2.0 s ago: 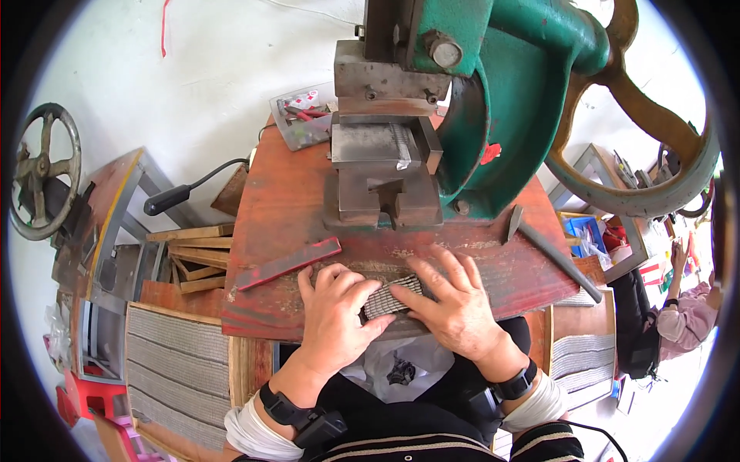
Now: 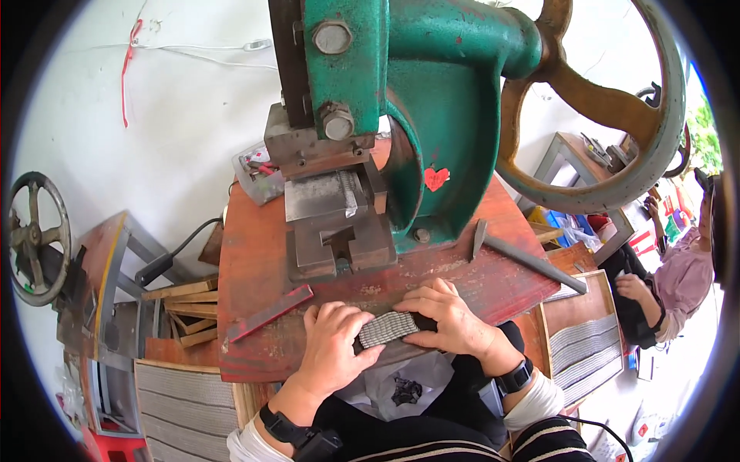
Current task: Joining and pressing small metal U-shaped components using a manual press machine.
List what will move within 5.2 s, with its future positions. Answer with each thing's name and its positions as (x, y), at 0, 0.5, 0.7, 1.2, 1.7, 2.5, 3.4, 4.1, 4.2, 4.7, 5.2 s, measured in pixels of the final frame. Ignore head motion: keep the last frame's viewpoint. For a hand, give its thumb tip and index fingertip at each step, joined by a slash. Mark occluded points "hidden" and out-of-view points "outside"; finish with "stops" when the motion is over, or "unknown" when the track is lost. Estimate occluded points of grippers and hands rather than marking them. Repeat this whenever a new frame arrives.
bundle of metal link strips: (388, 328) (446, 312) (453, 308) (440, 308) (421, 314) (392, 327) stops
hammer with gray handle: (526, 260) (526, 260) (526, 260) (526, 260) (526, 260) (524, 252) (407, 320) (421, 312) (429, 314) (496, 277) (506, 280)
left hand: (381, 349)/(369, 318) (441, 335)/(432, 307) (447, 331)/(438, 302) (435, 330)/(427, 301) (412, 341)/(406, 307) (386, 351)/(365, 319) (384, 347)/(363, 321) (384, 350)/(364, 320) (383, 350)/(365, 320) stops
right hand: (411, 339)/(400, 304) (468, 331)/(472, 269) (474, 328)/(476, 265) (464, 329)/(463, 267) (445, 330)/(443, 274) (511, 255)/(513, 238) (415, 329)/(413, 313) (424, 323)/(424, 305) (434, 328)/(433, 309) (483, 281)/(484, 259) (405, 343)/(384, 297)

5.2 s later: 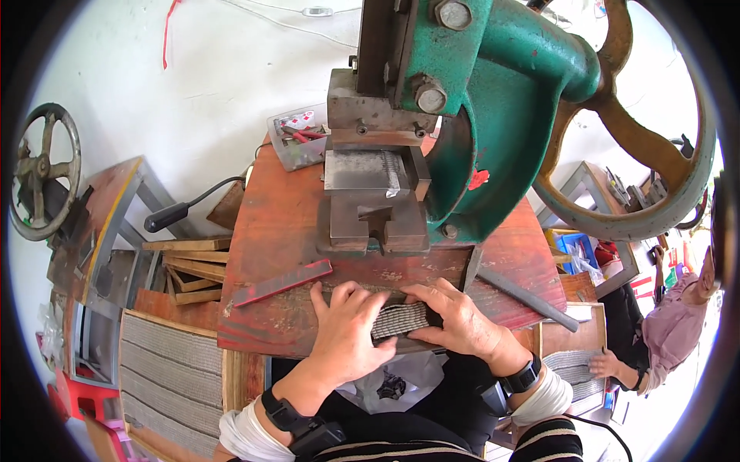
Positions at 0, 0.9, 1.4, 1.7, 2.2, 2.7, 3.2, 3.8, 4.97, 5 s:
bundle of metal link strips: (400, 319) (408, 320) (392, 316) (392, 317) (408, 320) (413, 326) (400, 328) (392, 319) stops
left hand: (395, 341)/(384, 304) (412, 343)/(403, 316) (386, 341)/(381, 302) (386, 339)/(379, 305) (406, 343)/(395, 309) (411, 347)/(406, 320) (395, 351)/(391, 319) (384, 342)/(378, 307) (400, 338)/(394, 306) (400, 338)/(395, 306)
right hand: (415, 335)/(405, 286) (426, 342)/(429, 273) (393, 358)/(421, 285) (399, 345)/(415, 283) (425, 342)/(431, 269) (432, 350)/(434, 276) (418, 349)/(419, 277) (411, 332)/(405, 285) (423, 333)/(415, 307) (425, 333)/(416, 307)

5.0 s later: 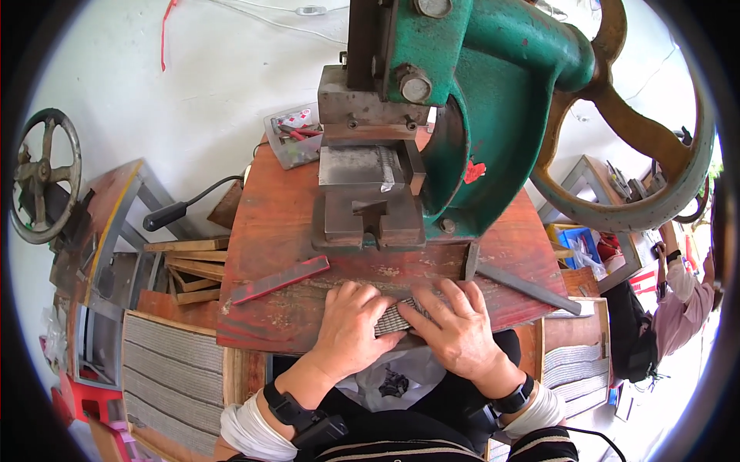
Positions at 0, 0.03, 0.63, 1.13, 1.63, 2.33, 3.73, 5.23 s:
hammer with gray handle: (518, 284) (518, 284) (518, 278) (448, 311) (451, 309) (474, 309) (518, 273) (518, 273)
right hand: (421, 330)/(412, 303) (422, 330)/(413, 304) (498, 280)/(501, 259) (446, 324)/(445, 303) (446, 324)/(447, 297) (466, 318)/(468, 292) (434, 341)/(415, 321) (431, 340)/(414, 321)

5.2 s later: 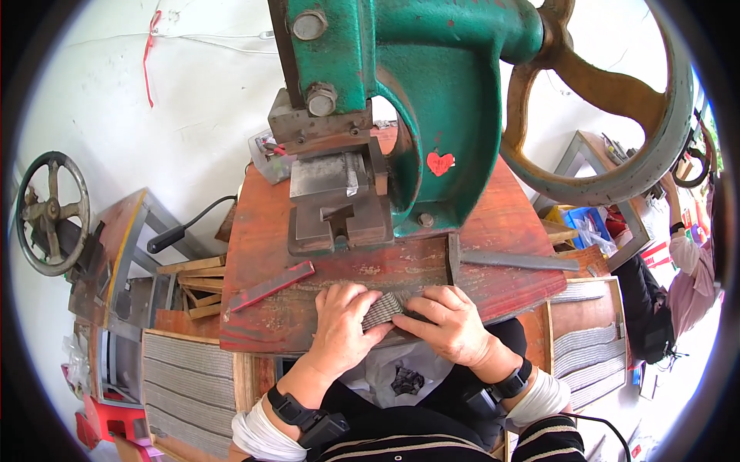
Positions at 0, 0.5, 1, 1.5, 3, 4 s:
bundle of metal link strips: (383, 311) (377, 306) (368, 301) (307, 309) (314, 324) (434, 391)
left hand: (387, 328)/(379, 295) (382, 320)/(371, 291) (373, 313)/(360, 287) (275, 291)/(321, 286) (276, 295)/(330, 304) (419, 407)/(426, 383)
right hand: (420, 334)/(399, 316) (423, 313)/(420, 303) (419, 308)/(415, 300) (420, 309)/(419, 302) (420, 310)/(414, 300) (505, 397)/(510, 375)

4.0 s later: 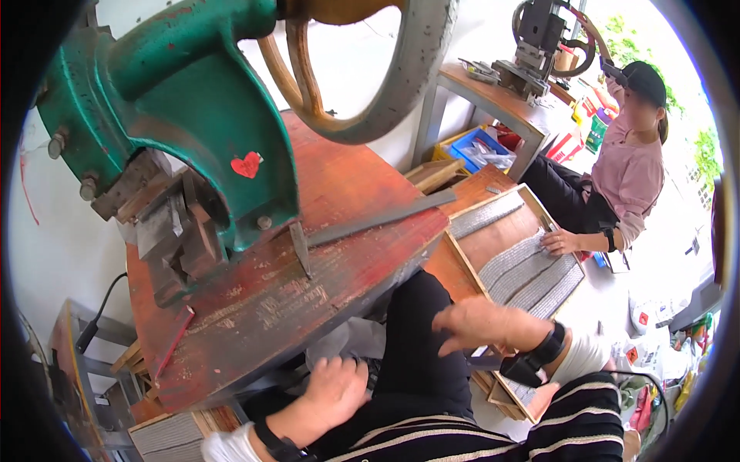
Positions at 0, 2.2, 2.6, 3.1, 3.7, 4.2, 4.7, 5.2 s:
white plastic bag of metal parts: (345, 344) (329, 390) (336, 390) (334, 379) (339, 382) (338, 382) (337, 383) (343, 352)
left hand: (367, 396)/(359, 371) (282, 409)/(280, 394) (291, 414)/(290, 399) (288, 409)/(286, 404) (320, 419)/(321, 422) (317, 413)/(316, 417) (321, 414)/(327, 411) (269, 458)/(258, 448)
right hand: (442, 354)/(438, 330) (366, 358)/(370, 348) (378, 351)/(384, 349) (395, 342)/(401, 339) (394, 327)/(394, 323) (381, 378)/(381, 377) (388, 388)/(378, 377) (378, 344)/(367, 332)

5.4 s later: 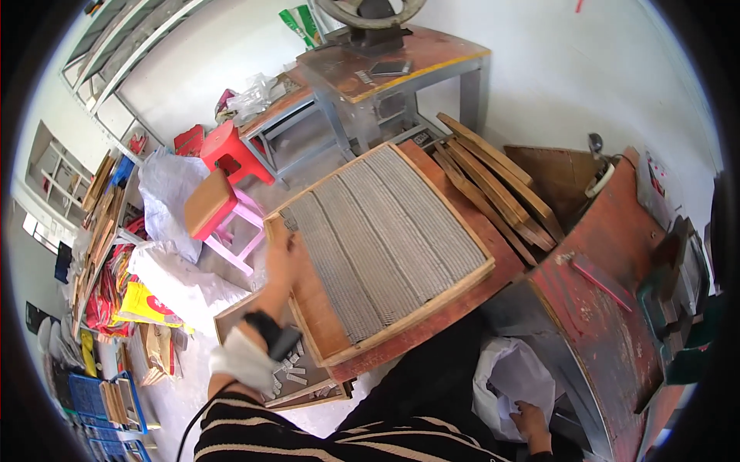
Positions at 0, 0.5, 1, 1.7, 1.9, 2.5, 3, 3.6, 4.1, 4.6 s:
second bundle of metal link strips: (289, 219) (291, 224) (276, 215) (621, 331) (622, 340) (636, 362) (635, 347) hidden hidden hidden
left hand: (298, 246)/(293, 239) (294, 220)/(281, 215) (282, 226)/(283, 212) (606, 334)/(617, 306) (610, 337)/(613, 308) (629, 344)/(635, 327) (316, 209)/(305, 195) (291, 207)/(291, 200) (279, 216)/(281, 210) (270, 220)/(272, 214)
right hand: (510, 417)/(517, 404) (507, 415)/(513, 403) (495, 414)/(501, 401) (616, 348)/(619, 331) (612, 355)/(621, 333) (620, 370)/(633, 341) (631, 365)/(644, 344) (635, 369)/(648, 348) (640, 373)/(651, 353) (626, 378)/(642, 359)

